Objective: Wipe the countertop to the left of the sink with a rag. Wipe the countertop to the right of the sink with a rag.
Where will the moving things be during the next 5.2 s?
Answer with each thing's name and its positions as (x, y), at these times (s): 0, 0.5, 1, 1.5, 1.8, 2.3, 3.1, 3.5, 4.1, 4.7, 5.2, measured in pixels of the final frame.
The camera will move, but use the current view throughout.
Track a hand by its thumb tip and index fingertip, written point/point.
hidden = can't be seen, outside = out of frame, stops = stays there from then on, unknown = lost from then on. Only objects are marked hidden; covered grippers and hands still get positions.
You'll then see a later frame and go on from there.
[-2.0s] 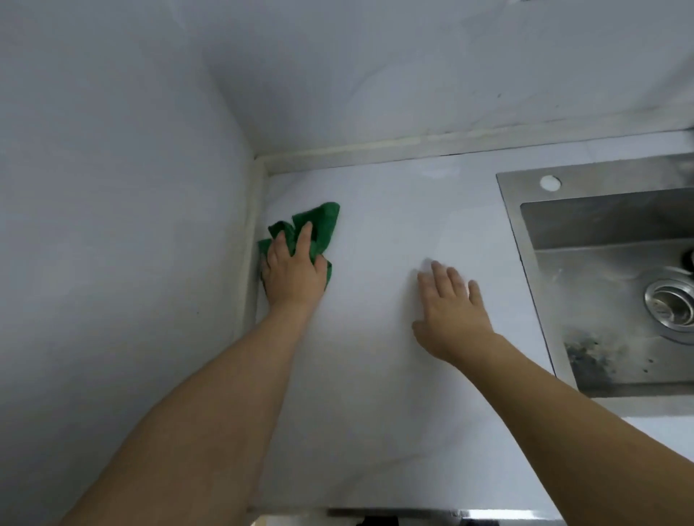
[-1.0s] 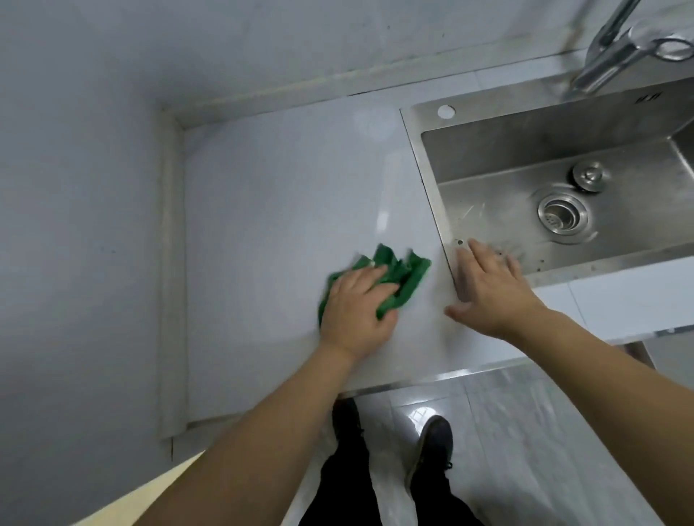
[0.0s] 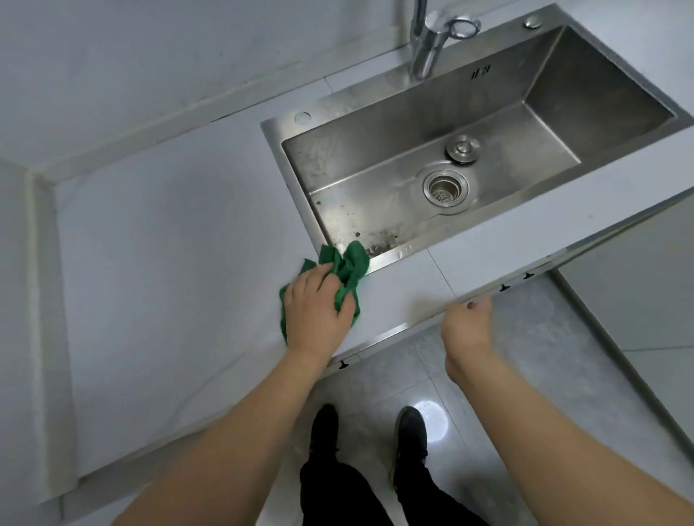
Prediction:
green rag: (330, 282) (406, 300) (402, 306) (462, 272) (475, 270) (541, 242) (628, 206) (663, 191) outside outside outside
left hand: (347, 295)/(338, 295) (395, 319)/(412, 295) (365, 306)/(408, 279) (434, 272)/(470, 250) (448, 275)/(483, 249) (515, 250)/(545, 224) (613, 215)/(631, 183) (646, 202)/(667, 171) outside outside (691, 178)/outside
right hand: (453, 310)/(456, 297) (475, 300)/(465, 295) (396, 329)/(411, 311) (475, 295)/(478, 289) (488, 282)/(493, 276) (554, 254)/(561, 252) (651, 206)/(647, 209) (681, 188)/(675, 179) outside outside outside

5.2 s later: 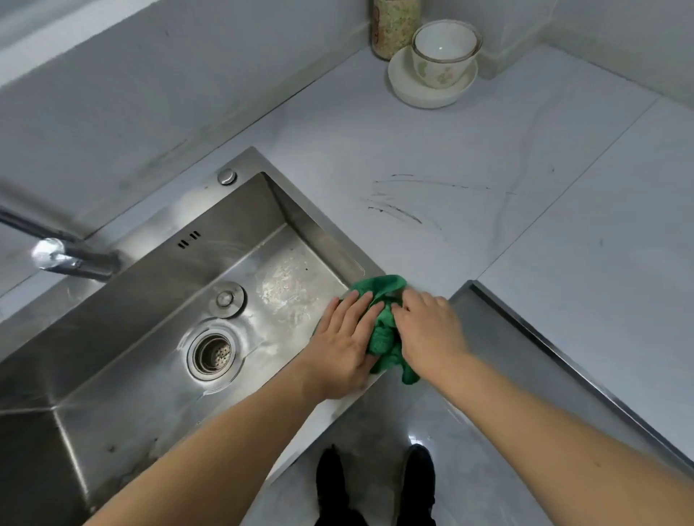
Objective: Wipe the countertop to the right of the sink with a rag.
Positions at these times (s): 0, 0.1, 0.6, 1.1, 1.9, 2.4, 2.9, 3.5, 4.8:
green rag: (384, 322) (396, 300) (341, 246) (278, 144) (307, 112) (338, 113) (290, 123) (326, 177) (402, 208)
left hand: (376, 351)/(378, 301) (393, 327)/(390, 283) (326, 250)/(332, 232) (261, 145)/(254, 132) (321, 106)/(314, 89) (343, 118)/(358, 110) (309, 120)/(310, 107) (349, 181)/(335, 169) (428, 210)/(422, 194)
right hand: (398, 317)/(391, 305) (412, 297)/(405, 286) (355, 214)/(344, 211) (343, 142)/(342, 120) (371, 149)/(399, 113) (368, 145)/(396, 109) (381, 151)/(411, 111) (441, 277)/(526, 232) (445, 297)/(538, 271)

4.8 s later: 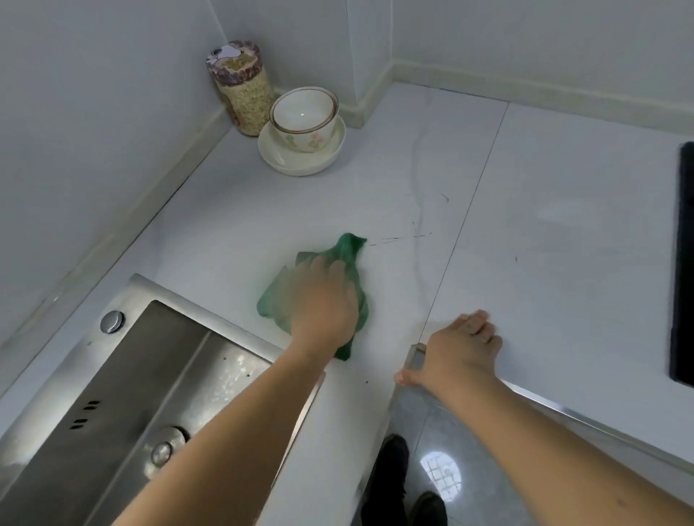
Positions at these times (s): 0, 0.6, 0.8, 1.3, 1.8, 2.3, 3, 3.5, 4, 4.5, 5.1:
green rag: (321, 291) (356, 281) (350, 294) (377, 261) (402, 265) (296, 296) (278, 255) (294, 265) (335, 275) (375, 259) (425, 219)
left hand: (347, 285)/(336, 268) (385, 280)/(373, 264) (373, 295)/(362, 279) (401, 267)/(396, 246) (430, 277)/(432, 257) (323, 286)/(302, 266) (290, 249)/(277, 231) (306, 256)/(302, 242) (348, 276)/(347, 258) (400, 264)/(403, 237) (449, 227)/(443, 200)
right hand: (397, 379)/(474, 313) (454, 365)/(504, 319) (450, 359)/(504, 320) (462, 359)/(502, 319) (468, 361)/(500, 320) (424, 325)/(449, 275) (414, 337)/(437, 289) (411, 330)/(452, 268) (410, 331)/(452, 268) (425, 334)/(449, 271) (502, 256)/(496, 220)

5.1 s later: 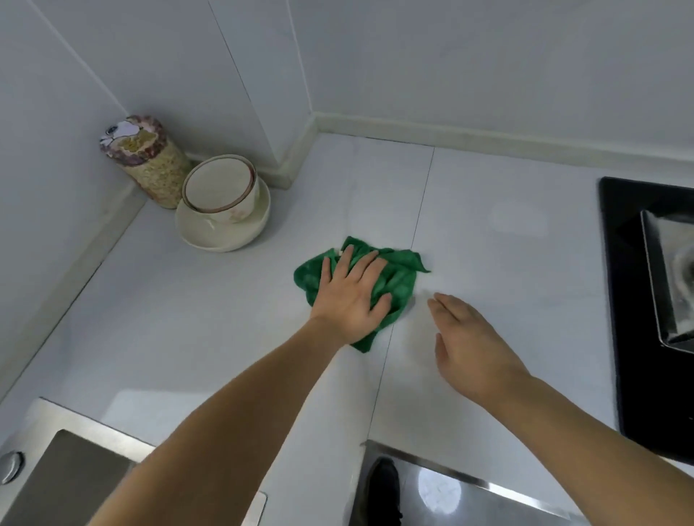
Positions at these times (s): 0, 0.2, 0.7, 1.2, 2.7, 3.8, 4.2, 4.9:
green rag: (362, 286) (373, 253) (364, 242) (367, 153) (462, 331) (468, 170) (480, 223) (508, 433)
left hand: (387, 295)/(379, 262) (389, 258)/(382, 226) (356, 268)/(348, 223) (358, 165)/(360, 132) (431, 372)/(442, 300) (457, 186)/(463, 149) (460, 244)/(472, 203) (474, 434)/(482, 378)
right hand: (441, 331)/(431, 289) (436, 280)/(428, 250) (389, 259)/(378, 220) (383, 164)/(381, 136) (493, 363)/(486, 311) (471, 188)/(480, 157) (488, 243)/(494, 213) (543, 447)/(542, 428)

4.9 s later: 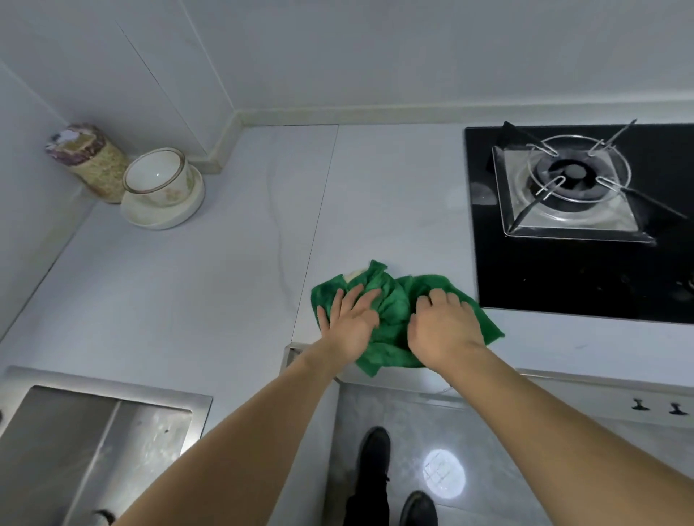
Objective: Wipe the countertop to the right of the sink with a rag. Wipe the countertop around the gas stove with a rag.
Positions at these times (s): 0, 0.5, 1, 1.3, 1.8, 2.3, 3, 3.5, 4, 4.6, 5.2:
green rag: (395, 316) (380, 227) (391, 142) (408, 143) (372, 153) (352, 146) (361, 313) (351, 324) (366, 243) (442, 153) (441, 263)
left hand: (369, 321)/(377, 283) (361, 214)/(348, 201) (373, 130)/(357, 120) (396, 132)/(391, 122) (358, 147)/(358, 133) (339, 138)/(337, 126) (356, 318)/(342, 281) (317, 319)/(306, 294) (378, 263)/(365, 217) (452, 167)/(460, 140) (450, 292)/(469, 251)
right hand: (413, 314)/(420, 307) (394, 217)/(408, 197) (403, 135)/(412, 121) (418, 136)/(423, 122) (380, 145)/(388, 130) (360, 142)/(365, 128) (373, 314)/(375, 283) (402, 325)/(389, 307) (464, 265)/(471, 238) (477, 240)/(487, 214) (517, 329)/(521, 287)

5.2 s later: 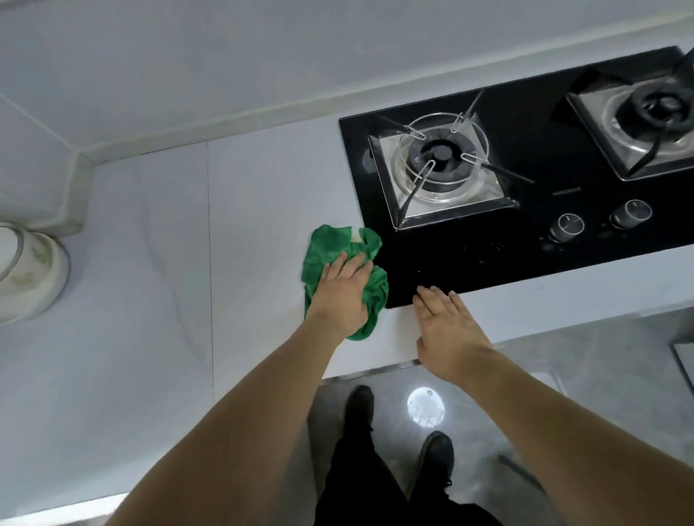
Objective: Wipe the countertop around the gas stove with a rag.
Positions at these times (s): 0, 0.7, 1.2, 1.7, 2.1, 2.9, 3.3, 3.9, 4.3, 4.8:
green rag: (345, 277) (441, 323) (491, 312) (536, 301) (511, 316) (613, 298) outside outside outside outside
left hand: (360, 303)/(368, 257) (459, 345)/(467, 310) (496, 331)/(517, 293) (530, 322)/(571, 297) (499, 341)/(562, 310) (593, 323)/(672, 296) outside outside outside outside
right hand: (420, 329)/(417, 285) (520, 340)/(515, 342) (539, 340)/(531, 334) (573, 328)/(566, 324) (581, 328)/(571, 332) outside/(679, 343) outside outside outside outside

